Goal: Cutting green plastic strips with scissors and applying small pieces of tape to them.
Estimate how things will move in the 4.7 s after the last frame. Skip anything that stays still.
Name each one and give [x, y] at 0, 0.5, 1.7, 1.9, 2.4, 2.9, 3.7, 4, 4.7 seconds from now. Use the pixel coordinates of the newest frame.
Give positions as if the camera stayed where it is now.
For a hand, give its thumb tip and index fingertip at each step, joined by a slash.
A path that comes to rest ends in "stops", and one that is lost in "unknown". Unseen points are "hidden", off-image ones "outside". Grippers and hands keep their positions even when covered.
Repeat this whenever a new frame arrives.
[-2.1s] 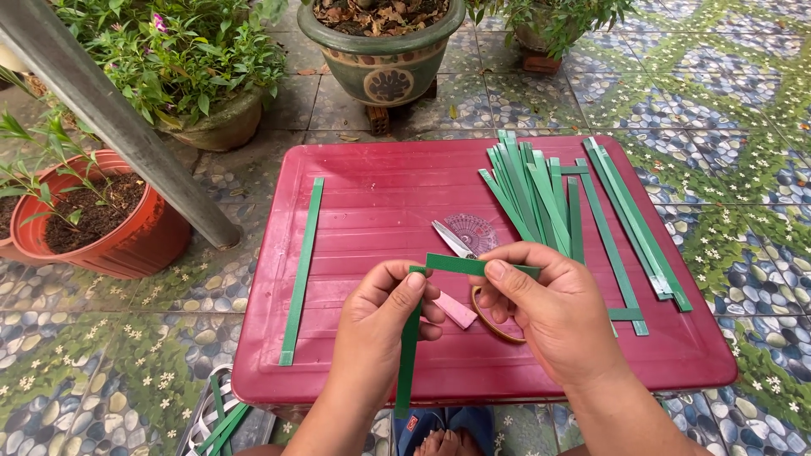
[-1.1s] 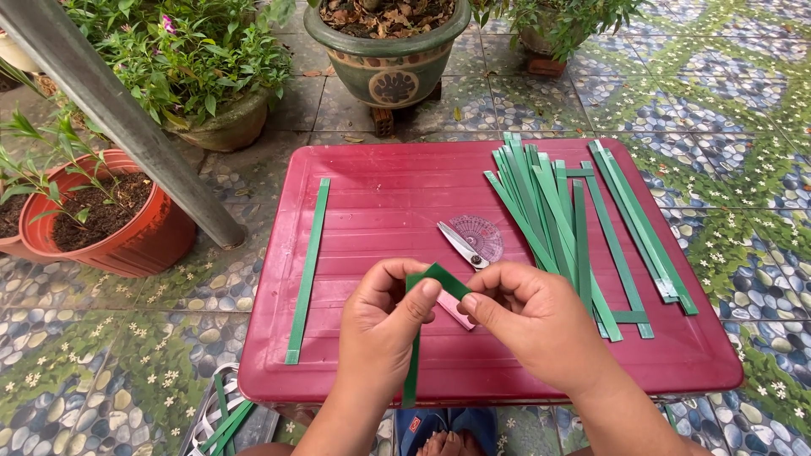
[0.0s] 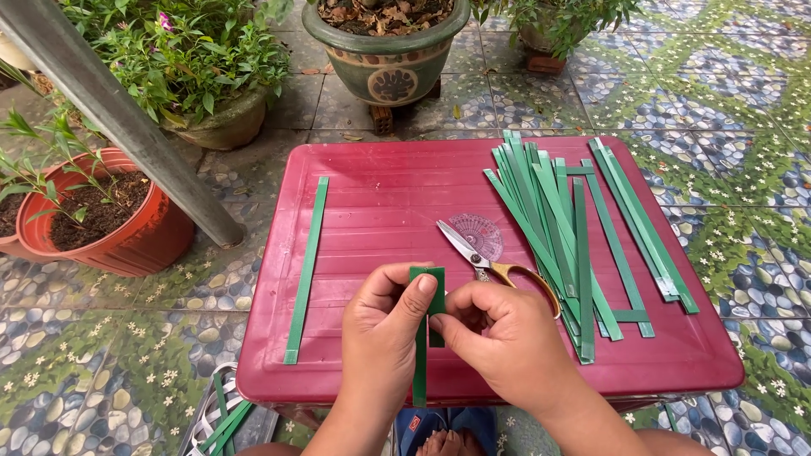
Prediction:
long green plastic strip: [421, 338] [424, 341] [450, 329] [449, 329] [455, 337] [455, 337] [374, 278] [373, 279] [451, 334]
short green plastic strip: [437, 308] [440, 306] [472, 282] [470, 282] [478, 287] [471, 287] [370, 232] [367, 233] [474, 292]
left hand: [429, 279]/[428, 276] [432, 287]/[432, 279] [462, 318]/[456, 310] [461, 316]/[454, 310] [469, 321]/[465, 317] [466, 319]/[465, 317] [377, 264]/[377, 260] [376, 262]/[373, 260] [465, 325]/[466, 324]
right hand: [432, 320]/[446, 330] [429, 321]/[458, 338] [458, 294]/[478, 308] [457, 294]/[475, 306] [468, 286]/[474, 289] [470, 286]/[468, 282] [473, 290]/[467, 275] [443, 298]/[446, 303] [469, 283]/[461, 283]

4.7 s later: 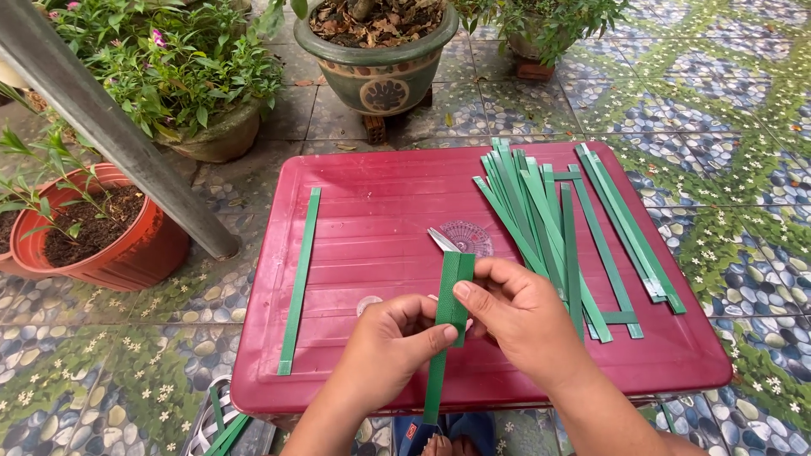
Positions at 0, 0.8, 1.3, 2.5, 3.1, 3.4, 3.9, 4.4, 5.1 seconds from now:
long green plastic strip: [441, 339] [413, 310] [296, 265] [411, 320] [401, 336] [396, 341] [399, 343] [401, 342] [399, 362]
short green plastic strip: [463, 298] [482, 307] [607, 259] hidden hidden hidden hidden hidden [434, 338]
yellow-handled scissors: [445, 242] [445, 242] [445, 242] [468, 266] [466, 262] [442, 286] [448, 288] [494, 258] [504, 246]
left hand: [454, 330]/[455, 329] [436, 318]/[395, 324] [301, 274]/[293, 293] [405, 285]/[437, 302] [405, 288]/[433, 294] [400, 292]/[415, 324] [403, 294]/[413, 330] [410, 294]/[417, 329] [400, 300]/[399, 346]
right hand: [457, 289]/[449, 289] [455, 315]/[476, 317] [574, 261]/[608, 279] [489, 308]/[514, 301] [456, 322]/[482, 300] [431, 356]/[463, 286] [442, 338]/[478, 292] [465, 305]/[495, 311] [459, 305]/[473, 293]

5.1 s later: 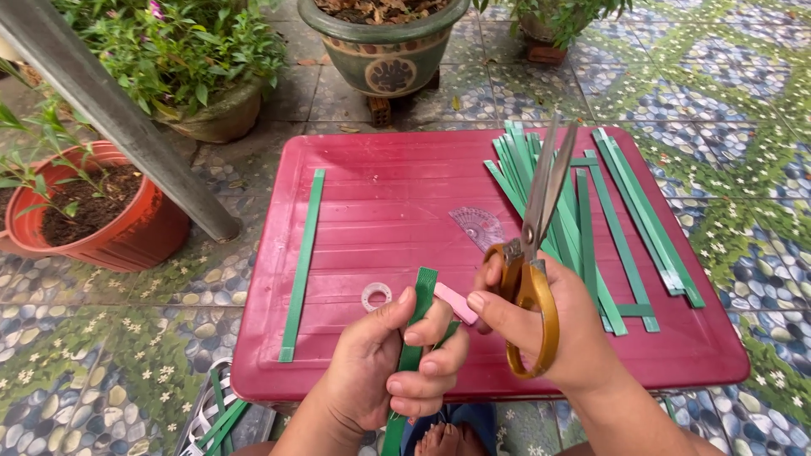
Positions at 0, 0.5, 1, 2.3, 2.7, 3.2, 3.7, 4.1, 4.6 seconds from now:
long green plastic strip: [409, 358] [435, 384] [452, 296] [368, 298] [352, 287] [315, 289] [308, 297] [313, 298] [317, 300]
short green plastic strip: [447, 333] hidden hidden [428, 277] [418, 273] [389, 262] [387, 262] [388, 264] [403, 291]
yellow-handled scissors: [527, 237] [539, 228] [517, 262] [534, 235] [515, 251] [471, 284] stops
left hand: [411, 292]/[410, 341] [462, 321]/[454, 369] [454, 313]/[459, 343] [467, 305]/[469, 308] [448, 294]/[453, 294] [416, 276]/[429, 273] [417, 279]/[422, 287] [419, 279]/[421, 292] [434, 296]/[431, 292]
right hand: [474, 298]/[489, 286] [475, 303]/[495, 292] [484, 308]/[498, 288] [476, 287]/[494, 276] [476, 293]/[499, 289] [465, 308]/[503, 289] [481, 311]/[509, 291] [489, 323]/[505, 292] [471, 309]/[511, 299]

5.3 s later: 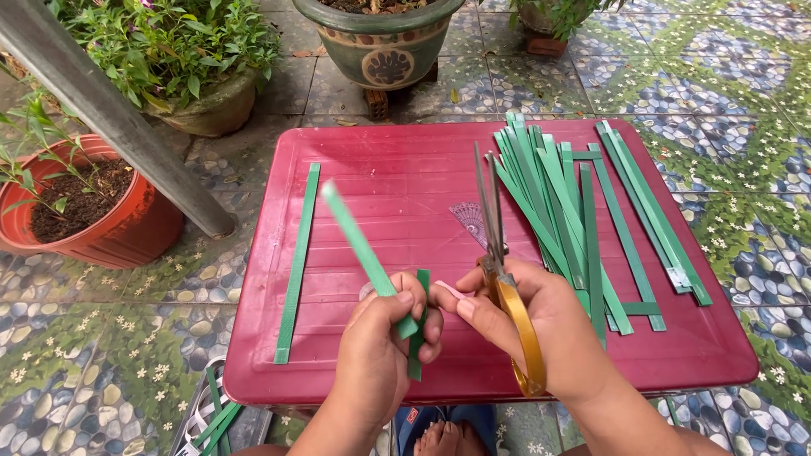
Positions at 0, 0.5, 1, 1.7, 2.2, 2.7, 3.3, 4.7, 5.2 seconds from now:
long green plastic strip: [369, 260] [388, 218] [414, 207] [369, 208] [365, 209] [367, 209] [369, 210] [377, 222] [341, 260]
short green plastic strip: [418, 324] [461, 325] [447, 276] [457, 285] [460, 289] [457, 289] [452, 285] [386, 301] [325, 312]
yellow-handled scissors: [493, 266] [516, 246] [513, 255] [491, 288] [489, 292] [488, 292] [513, 257] stops
left hand: [417, 302]/[411, 312] [424, 316]/[450, 292] [434, 284]/[449, 292] [442, 297]/[438, 312] [442, 293]/[434, 319] [442, 301]/[437, 314] [431, 286]/[439, 296] [375, 276]/[367, 234] [340, 270]/[337, 229]
right hand: [459, 306]/[460, 294] [472, 292]/[479, 298] [480, 296]/[488, 286] [470, 312]/[505, 301] [485, 316]/[517, 286] [490, 308]/[523, 300] [499, 292]/[515, 297] [514, 311]/[504, 307] unknown

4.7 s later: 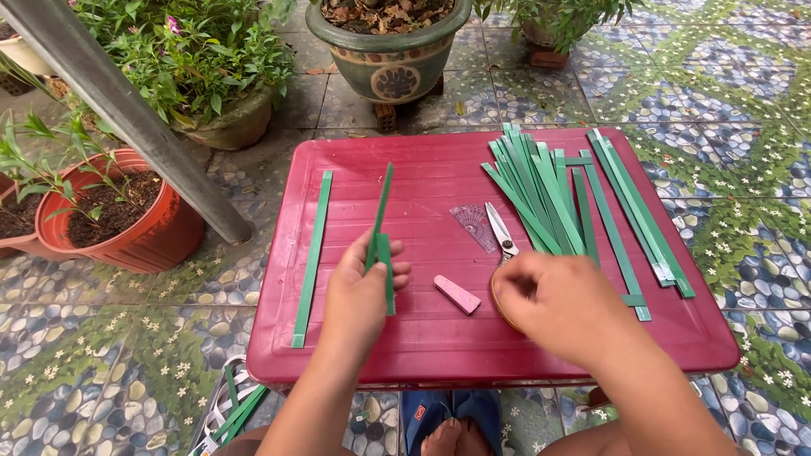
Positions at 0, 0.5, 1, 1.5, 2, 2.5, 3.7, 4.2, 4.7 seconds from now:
long green plastic strip: [380, 215] [353, 249] stops
short green plastic strip: [385, 272] [342, 281] stops
small clear tape roll: [376, 282] [376, 282] [382, 294] [427, 292] [451, 288] [442, 296] [444, 297] stops
left hand: [380, 267]/[374, 230] [349, 263]/[347, 227] [377, 316]/[387, 275] [437, 304]/[429, 271] [437, 288]/[444, 286] [437, 285]/[440, 275] [443, 291]/[438, 287] [445, 295]/[448, 287] [442, 293]/[446, 286]

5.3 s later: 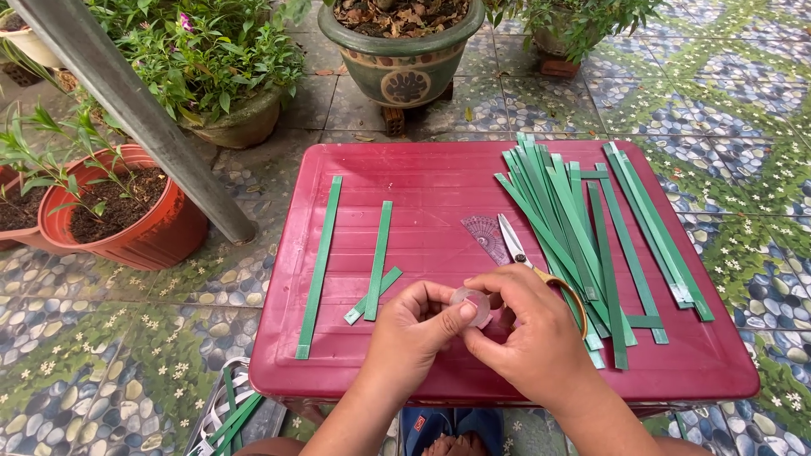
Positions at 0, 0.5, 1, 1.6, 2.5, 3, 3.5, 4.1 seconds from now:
right hand: [467, 317]/[467, 288] [465, 325]/[465, 285] [454, 336]/[474, 301] [454, 339]/[485, 320] [456, 333]/[492, 334] [456, 339]/[487, 322] [455, 337]/[484, 312] [454, 336]/[482, 310]

